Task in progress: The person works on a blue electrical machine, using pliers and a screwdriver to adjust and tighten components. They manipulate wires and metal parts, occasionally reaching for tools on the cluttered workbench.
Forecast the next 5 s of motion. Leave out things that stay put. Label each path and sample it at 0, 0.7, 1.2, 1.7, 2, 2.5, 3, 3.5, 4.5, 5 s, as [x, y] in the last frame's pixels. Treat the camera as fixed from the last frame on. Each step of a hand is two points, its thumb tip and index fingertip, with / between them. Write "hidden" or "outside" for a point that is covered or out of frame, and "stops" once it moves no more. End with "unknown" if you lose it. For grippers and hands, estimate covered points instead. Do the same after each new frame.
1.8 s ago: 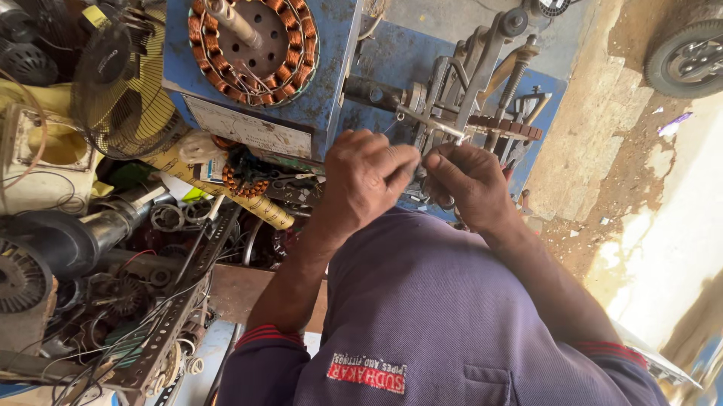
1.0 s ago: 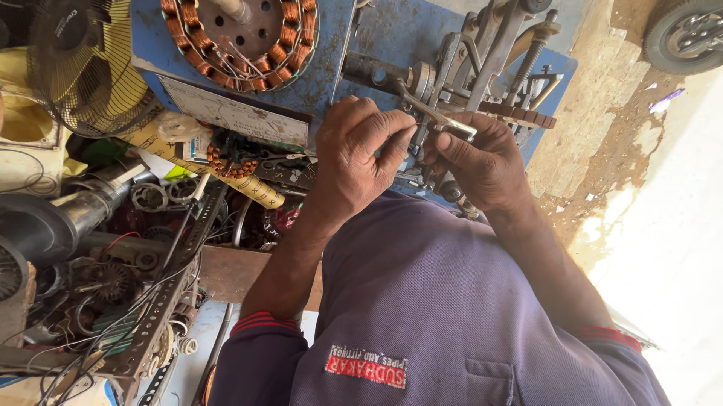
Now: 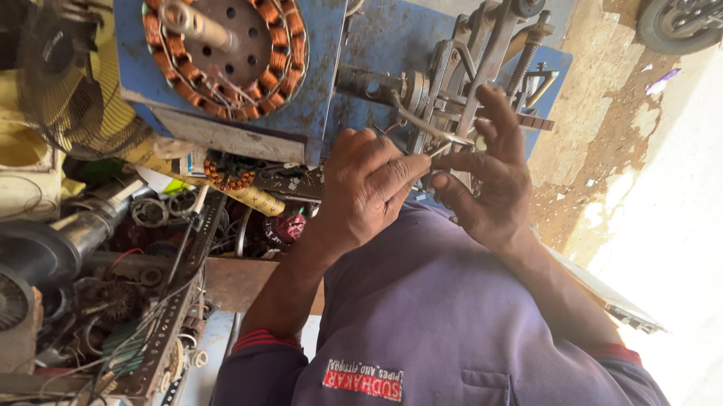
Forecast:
bent metal winding arm: [429, 129] [429, 129] [416, 129] [413, 129] [414, 129] [422, 133] [431, 148] [432, 147] [444, 151] [434, 170]
left hand: [420, 176]/[426, 159] [406, 147]/[400, 134] [406, 147]/[402, 133] [412, 149]/[405, 135] [416, 153]/[413, 135] [422, 157]/[423, 137] [424, 165]/[433, 151] [444, 177]/[438, 172] [447, 165]/[454, 163] [476, 205]/[498, 187]
right hand: [431, 177]/[438, 164] [438, 162]/[451, 128] [430, 157]/[439, 138] [426, 158]/[436, 139] [431, 155]/[433, 139] [444, 152]/[435, 145] [452, 173]/[436, 172] [470, 170]/[459, 165] [468, 167]/[449, 161] [517, 200]/[505, 203]

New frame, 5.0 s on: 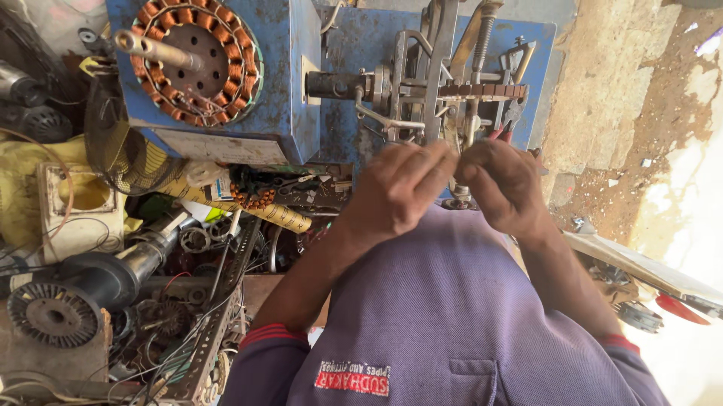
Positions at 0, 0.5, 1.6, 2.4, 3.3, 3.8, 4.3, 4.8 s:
left hand: [437, 176]/[448, 155] [494, 185]/[493, 175] [475, 192]/[476, 184] [469, 192]/[478, 181] [464, 186]/[471, 178] [473, 197]/[476, 180] [406, 154]/[405, 151] [421, 158]/[424, 151]
right hand: [471, 164]/[465, 171] [509, 188]/[497, 181] [506, 220]/[513, 157] [503, 221]/[505, 156] [504, 209]/[496, 160] [477, 189]/[482, 180] [462, 160]/[468, 142] [449, 157]/[452, 148]

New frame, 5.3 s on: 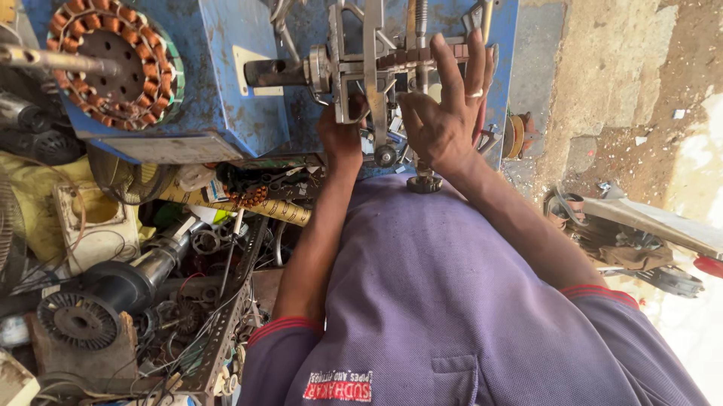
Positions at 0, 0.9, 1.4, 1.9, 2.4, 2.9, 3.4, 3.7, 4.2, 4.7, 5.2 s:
bent metal winding arm: [322, 101] [313, 90] [289, 79] [289, 79] [289, 79] [289, 79] [289, 79] [289, 79] [303, 128] [312, 103] [328, 120]
left hand: [357, 102]/[358, 98] [352, 59]/[352, 47] [357, 130]/[361, 117] [344, 130]/[347, 114] [345, 121]/[353, 106] [320, 73]/[324, 66] outside outside [326, 157]/[300, 137] [350, 138]/[343, 117] [400, 156]/[396, 122]
right hand: [403, 95]/[408, 102] [404, 87]/[407, 87] [397, 84]/[386, 78] unknown

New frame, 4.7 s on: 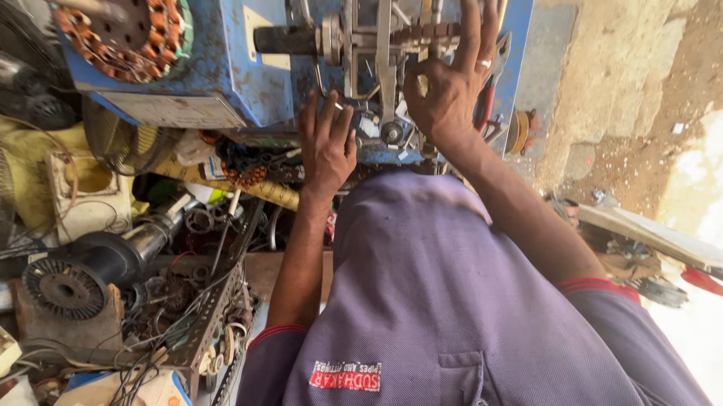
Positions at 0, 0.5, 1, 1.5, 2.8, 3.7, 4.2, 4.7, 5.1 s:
bent metal winding arm: [321, 90] [303, 104] stops
left hand: [355, 129]/[351, 107] [407, 147]/[405, 113] outside outside [350, 159]/[328, 135] [385, 136]/[363, 109] [374, 133]/[362, 114] [369, 157]/[361, 143] [360, 141]/[360, 135]
right hand: [420, 79]/[414, 76] [417, 70]/[413, 64] [418, 64]/[416, 54] [420, 64]/[420, 54] [411, 75]/[413, 74] unknown

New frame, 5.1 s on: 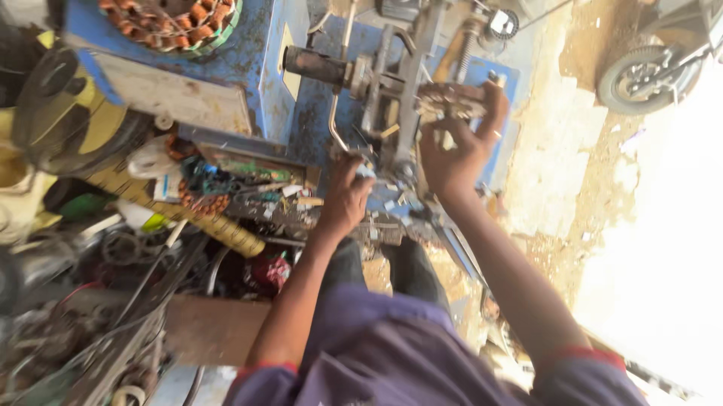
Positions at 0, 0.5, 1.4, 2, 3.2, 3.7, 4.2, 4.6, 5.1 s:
small open-ended wrench: hidden hidden hidden hidden [343, 195] [312, 144] [345, 137] [342, 145] [349, 117]
left hand: [371, 189]/[372, 184] [371, 184]/[371, 177] [365, 191]/[365, 191] [339, 210]/[343, 201] [348, 197]/[346, 192] [326, 136]/[324, 129] [349, 139]/[343, 123] [355, 123]/[347, 119] [356, 113]/[352, 108]
right hand: [432, 128]/[436, 126] [431, 115]/[432, 115] [430, 124]/[437, 121] [450, 133]/[459, 127] [486, 152]/[495, 145] [381, 98]/[387, 83] [378, 91]/[386, 77] stops

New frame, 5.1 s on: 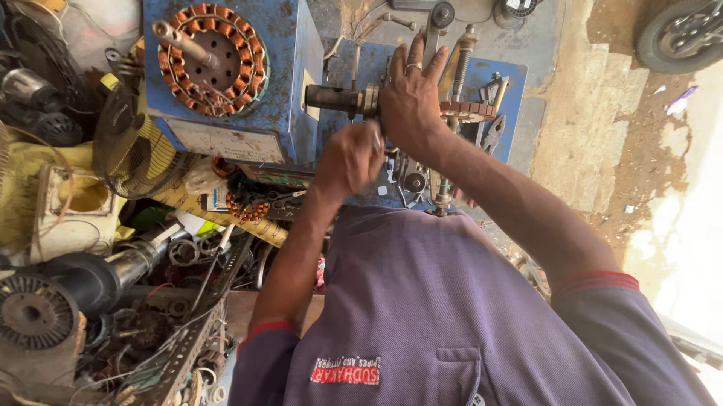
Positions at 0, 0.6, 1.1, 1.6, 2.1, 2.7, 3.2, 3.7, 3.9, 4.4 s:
bent metal winding arm: [360, 144] [360, 144] [360, 144] [360, 144] [360, 144] [360, 144] [360, 144] [360, 144] [360, 144] [341, 139]
small open-ended wrench: [376, 141] [374, 153] [392, 41] [390, 27] [374, 39] [356, 156] [364, 164] [341, 177] [359, 184] hidden
left hand: [382, 137]/[378, 133] [379, 147]/[372, 149] [395, 44]/[389, 45] [387, 49]/[383, 53] [372, 25]/[370, 39] [350, 171]/[349, 154] [361, 156]/[359, 144] [337, 187]/[338, 177] [354, 190]/[353, 181] [383, 168]/[384, 166]
right hand: [395, 113]/[399, 97] [391, 120]/[401, 100] [405, 117]/[405, 102] [403, 122]/[401, 104] [392, 104]/[395, 95] [384, 112]/[384, 111] [382, 103]/[385, 109] [434, 99]/[432, 80] [456, 126]/[461, 117] [434, 145]/[444, 137]

